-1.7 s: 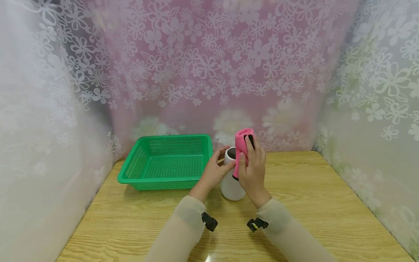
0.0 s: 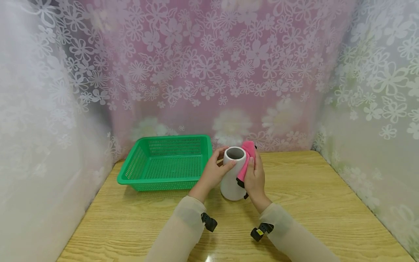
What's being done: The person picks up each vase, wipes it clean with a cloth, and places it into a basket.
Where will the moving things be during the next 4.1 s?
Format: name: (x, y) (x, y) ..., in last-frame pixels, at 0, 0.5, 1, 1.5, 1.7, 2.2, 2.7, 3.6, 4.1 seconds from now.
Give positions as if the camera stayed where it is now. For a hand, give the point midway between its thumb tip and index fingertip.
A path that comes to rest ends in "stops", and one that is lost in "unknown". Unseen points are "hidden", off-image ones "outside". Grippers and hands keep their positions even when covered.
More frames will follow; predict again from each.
pink cloth with black trim: (245, 163) (246, 169) (245, 173) (246, 180) (246, 183) (246, 185) (247, 186) (252, 185) (256, 184)
right hand: (255, 151) (255, 156) (255, 159) (255, 164) (254, 167) (254, 169) (254, 169) (255, 168) (258, 168)

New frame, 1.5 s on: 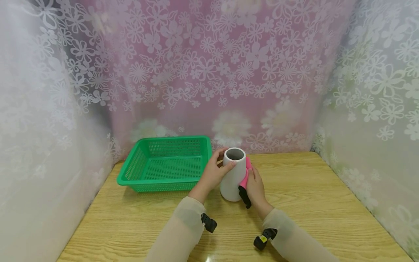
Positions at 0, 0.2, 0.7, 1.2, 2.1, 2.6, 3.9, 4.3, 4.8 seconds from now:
pink cloth with black trim: (245, 180) (245, 184) (246, 186) (246, 187) (252, 186) (256, 185) (280, 177) (284, 178) (286, 179)
right hand: (255, 165) (254, 168) (254, 170) (254, 170) (255, 169) (257, 168) (276, 164) (280, 165) (284, 167)

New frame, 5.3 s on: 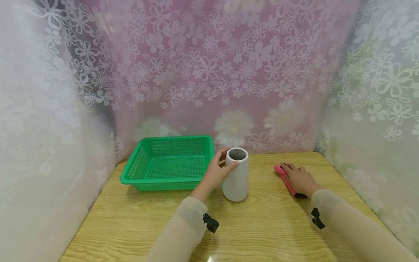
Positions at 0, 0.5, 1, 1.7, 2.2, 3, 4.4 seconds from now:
white ceramic vase: (236, 175) (236, 175) (236, 175) (236, 175) (237, 175) hidden (230, 166)
left hand: (238, 154) (238, 154) (238, 154) (238, 160) (239, 167) unknown

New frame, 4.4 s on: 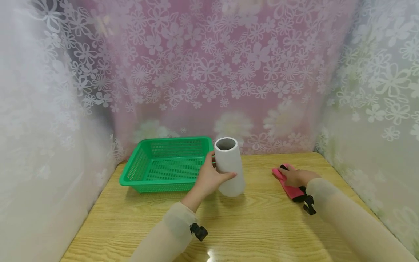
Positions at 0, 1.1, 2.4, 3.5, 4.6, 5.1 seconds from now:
white ceramic vase: (229, 167) (206, 155) (166, 148) (160, 147) (162, 149) (163, 149)
left hand: (231, 159) (207, 150) (168, 146) (163, 146) (167, 146) (169, 148)
right hand: (285, 175) (267, 174) (225, 173) (199, 170) (195, 175) (195, 176)

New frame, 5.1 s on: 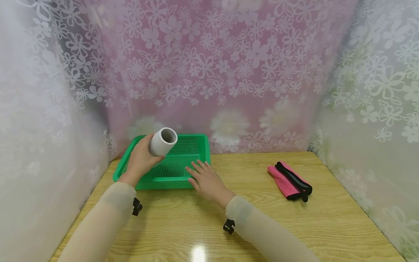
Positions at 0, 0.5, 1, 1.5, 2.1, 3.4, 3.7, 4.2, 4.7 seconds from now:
white ceramic vase: (159, 146) (161, 150) (161, 154) (161, 159) (162, 162) (165, 163) stops
left hand: (165, 145) (167, 149) (169, 154) (172, 158) (174, 160) (173, 162) (171, 160) stops

